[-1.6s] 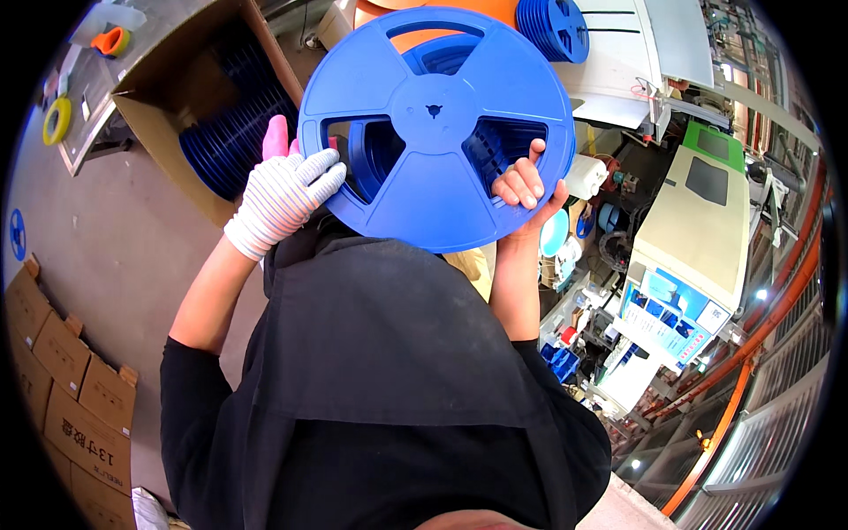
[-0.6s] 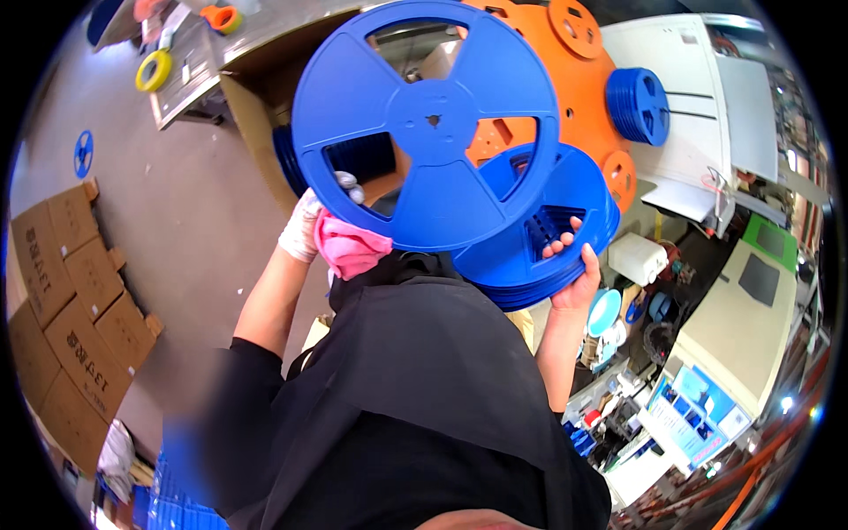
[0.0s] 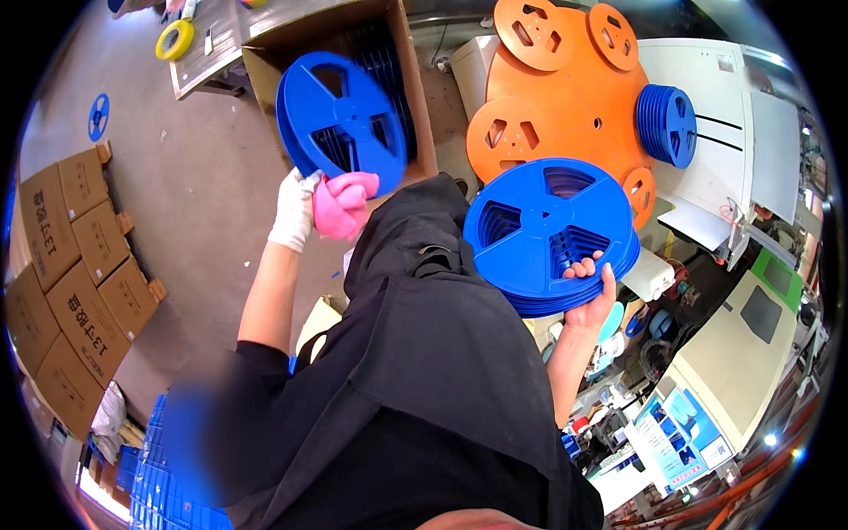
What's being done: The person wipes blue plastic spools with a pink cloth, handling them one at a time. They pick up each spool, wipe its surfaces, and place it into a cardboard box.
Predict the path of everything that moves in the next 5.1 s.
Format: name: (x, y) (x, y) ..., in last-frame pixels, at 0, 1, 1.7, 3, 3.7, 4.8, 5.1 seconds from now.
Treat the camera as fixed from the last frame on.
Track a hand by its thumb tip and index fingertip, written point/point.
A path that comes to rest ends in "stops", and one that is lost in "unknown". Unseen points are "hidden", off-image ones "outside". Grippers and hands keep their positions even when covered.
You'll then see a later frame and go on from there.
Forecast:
pink cloth: (343, 204) (375, 153) (446, 159) (421, 247) (384, 242) (367, 254) (350, 243)
stack of blue spools: (551, 235) (565, 245) (570, 231) (573, 250) (562, 246) (561, 245) (553, 244)
blue plastic spool: hidden (563, 235) (575, 226) (541, 166) (486, 131) (463, 142) (409, 116)
left hand: (320, 173)/(322, 161) (368, 127)/(364, 117) (425, 194)/(453, 163) (442, 222)/(455, 206) (369, 196)/(396, 179) (345, 210)/(374, 195) (335, 197)/(346, 178)
right hand: (608, 265)/(598, 252) (603, 286)/(598, 271) (629, 333)/(627, 307) (637, 279)/(619, 250) (609, 268)/(594, 247) (603, 267)/(589, 247) (603, 270)/(590, 253)

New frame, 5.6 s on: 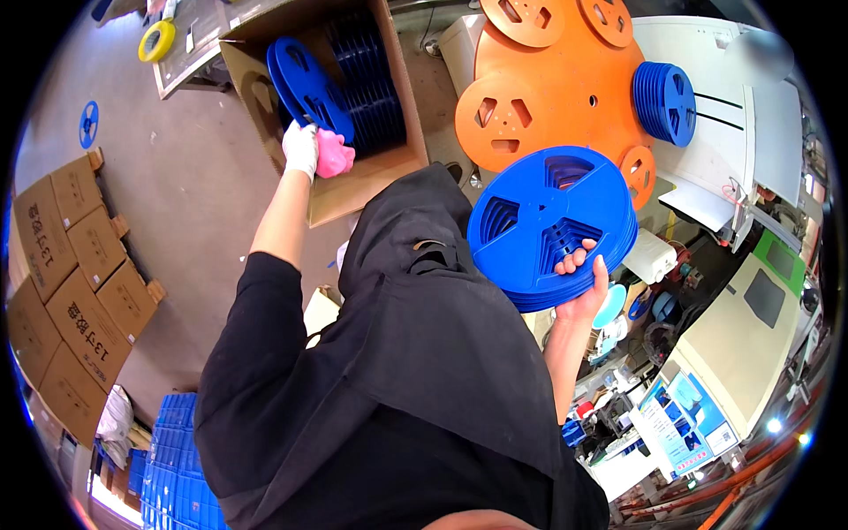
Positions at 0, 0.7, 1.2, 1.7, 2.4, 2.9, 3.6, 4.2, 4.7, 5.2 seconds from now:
pink cloth: (333, 154) (352, 161) (369, 156) (426, 131) (390, 238) (373, 234) (376, 227) (352, 227) (338, 227) (344, 227)
stack of blue spools: (551, 227) (563, 228) (559, 213) (570, 207) (574, 244) (563, 239) (554, 240) (550, 229) (539, 225) (538, 220)
blue plastic spool: (310, 93) (337, 69) hidden hidden hidden hidden hidden hidden hidden hidden
blue plastic spool: hidden hidden (562, 202) (567, 195) (514, 135) (491, 116) (487, 116) (437, 94) (402, 89) (407, 90)
left hand: (315, 123)/(314, 117) (342, 144)/(337, 130) (370, 157)/(373, 124) (429, 190)/(458, 191) (393, 193)/(417, 178) (367, 182)/(394, 169) (372, 173)/(397, 159) (336, 177)/(356, 159) (314, 178)/(334, 160) (312, 174)/(334, 157)
right hand: (601, 257)/(588, 240) (607, 267)/(595, 249) (640, 292)/(626, 271) (648, 318)/(633, 283) (629, 264)/(605, 229) (616, 264)/(594, 233) (608, 262)/(592, 239) (587, 246)/(573, 223) stops

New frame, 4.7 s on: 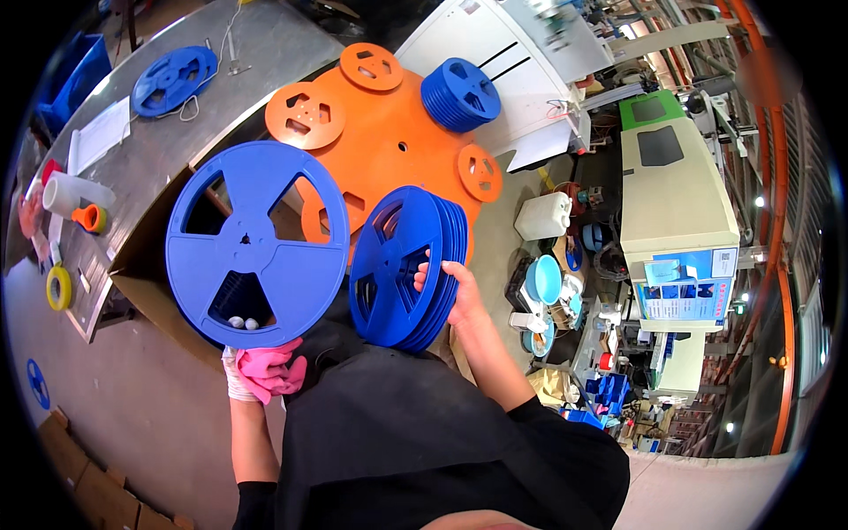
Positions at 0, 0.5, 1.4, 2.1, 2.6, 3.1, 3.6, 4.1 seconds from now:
pink cloth: (272, 370) (280, 370) (279, 379) (234, 316) (252, 305) (246, 305) (275, 331) (272, 293)
stack of blue spools: (407, 268) (403, 266) (408, 259) (409, 264) (418, 268) (416, 266) (414, 262) (393, 248)
blue plastic spool: (253, 242) (259, 241) (262, 258) (187, 280) (209, 268) (200, 263) (204, 259) hidden
left hand: (233, 343)/(238, 323) (233, 344)/(240, 322) (243, 354)/(250, 333) (202, 306)/(199, 301) (229, 289)/(226, 284) (220, 291)/(217, 283) (258, 323)/(246, 313) (273, 301)/(267, 271)
right hand: (445, 262)/(428, 253) (445, 256)/(427, 248) (447, 246)/(431, 237) (456, 257)/(442, 247) (462, 266)/(449, 255) (460, 265)/(446, 254) (462, 267)/(449, 256) (486, 257)/(464, 242)

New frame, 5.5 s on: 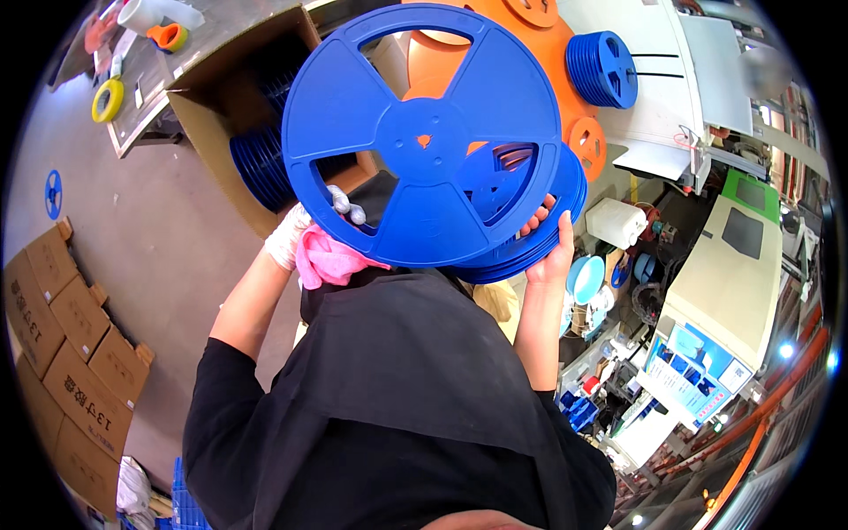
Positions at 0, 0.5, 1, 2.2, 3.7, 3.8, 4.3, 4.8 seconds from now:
pink cloth: (330, 258) (330, 258) (287, 181) (326, 199) (329, 259) (329, 259) (317, 272) (311, 283)
stack of blue spools: (517, 215) (500, 208) (502, 204) (516, 192) (522, 194) (517, 194) (509, 189) (504, 183)
blue plastic spool: (423, 138) (384, 131) (239, 125) hidden hidden hidden hidden hidden
blue plastic spool: hidden hidden hidden (508, 183) (396, 125) (393, 124) (372, 139) (364, 148)
left hand: (316, 213)/(338, 206) (308, 209)/(330, 199) (255, 164)/(255, 156) (317, 188)/(318, 163) (306, 220)/(332, 201) (306, 221)/(331, 203) (294, 236)/(314, 222) (289, 243)/(301, 229)
right hand: (569, 213)/(546, 195) (561, 204)/(537, 189) (566, 210)/(545, 195) (582, 218)/(560, 195) (576, 215)/(553, 191) (574, 215)/(553, 191) (564, 204)/(540, 184) (556, 197)/(531, 178)

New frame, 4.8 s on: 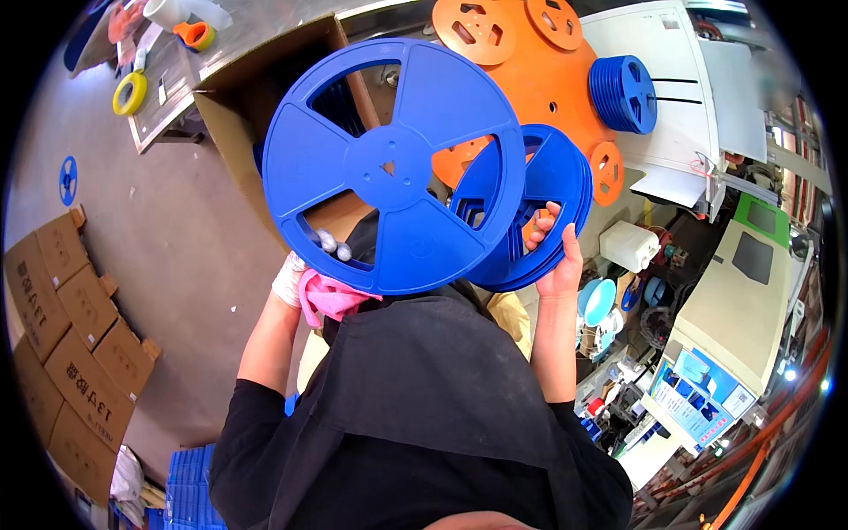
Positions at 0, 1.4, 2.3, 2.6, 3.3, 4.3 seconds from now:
pink cloth: (331, 297) (318, 260) (344, 286) (346, 285) (356, 293) (341, 279)
stack of blue spools: (525, 208) (500, 137) (470, 131) stops
blue plastic spool: (391, 167) (268, 176) (293, 242) (296, 238) (297, 233) (289, 237)
blue plastic spool disc: hidden hidden hidden (334, 156) outside hidden
left hand: (312, 257)/(324, 243) (289, 235)/(287, 225) (327, 291)/(326, 284) (328, 289)/(326, 281) (331, 286)/(328, 283) (325, 287)/(321, 279)
right hand: (575, 224)/(552, 204) (459, 167)/(475, 153) (326, 158)/(327, 147) (329, 155)/(329, 144) outside (312, 154)/(313, 147)

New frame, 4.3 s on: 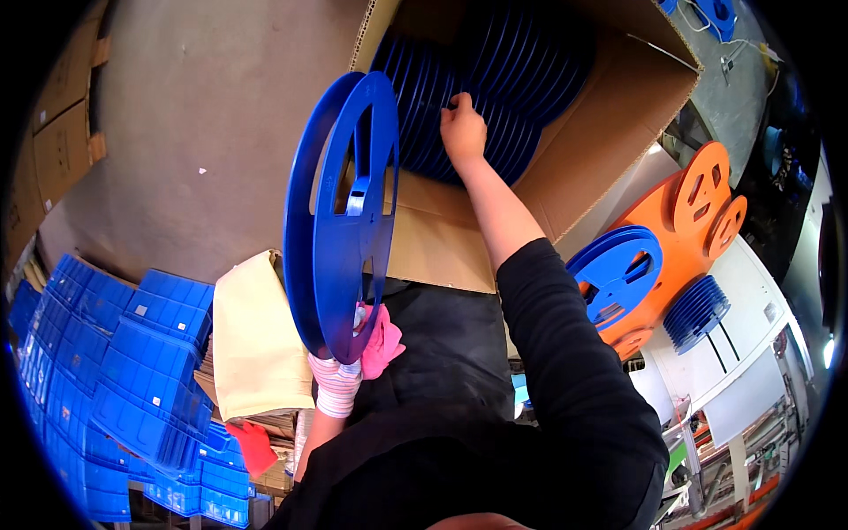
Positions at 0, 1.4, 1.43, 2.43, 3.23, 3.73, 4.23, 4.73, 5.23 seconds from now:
pink cloth: (380, 341) (374, 352) (374, 348) (395, 304) (412, 322) (414, 313) (467, 178) (458, 192) (425, 232)
blue plastic spool: (343, 216) (349, 203) (352, 196) (400, 133) (360, 165) (384, 155) (485, 51) (481, 59) hidden
blue plastic spool disc: (450, 122) (533, 158) (563, 162) (741, 267) (703, 206) stops
blue plastic spool: hidden hidden hidden hidden (509, 45) (516, 56) (596, 127) (640, 180) (625, 219)
left hand: (353, 335)/(352, 314) (353, 332)/(351, 312) (353, 323)/(351, 303) (372, 259)/(370, 234) (386, 303)/(379, 282) (391, 283)/(390, 264) (464, 126)/(469, 112) (454, 140)/(457, 127) (445, 182)/(439, 143)
right hand: (446, 110)/(454, 102) (602, 210)/(599, 198) (627, 231)/(624, 217) (715, 318)/(732, 313) (506, 56)/(515, 42) (531, 63)/(555, 34) (611, 187)/(651, 161) (633, 251)/(670, 233) (674, 324)/(678, 295)

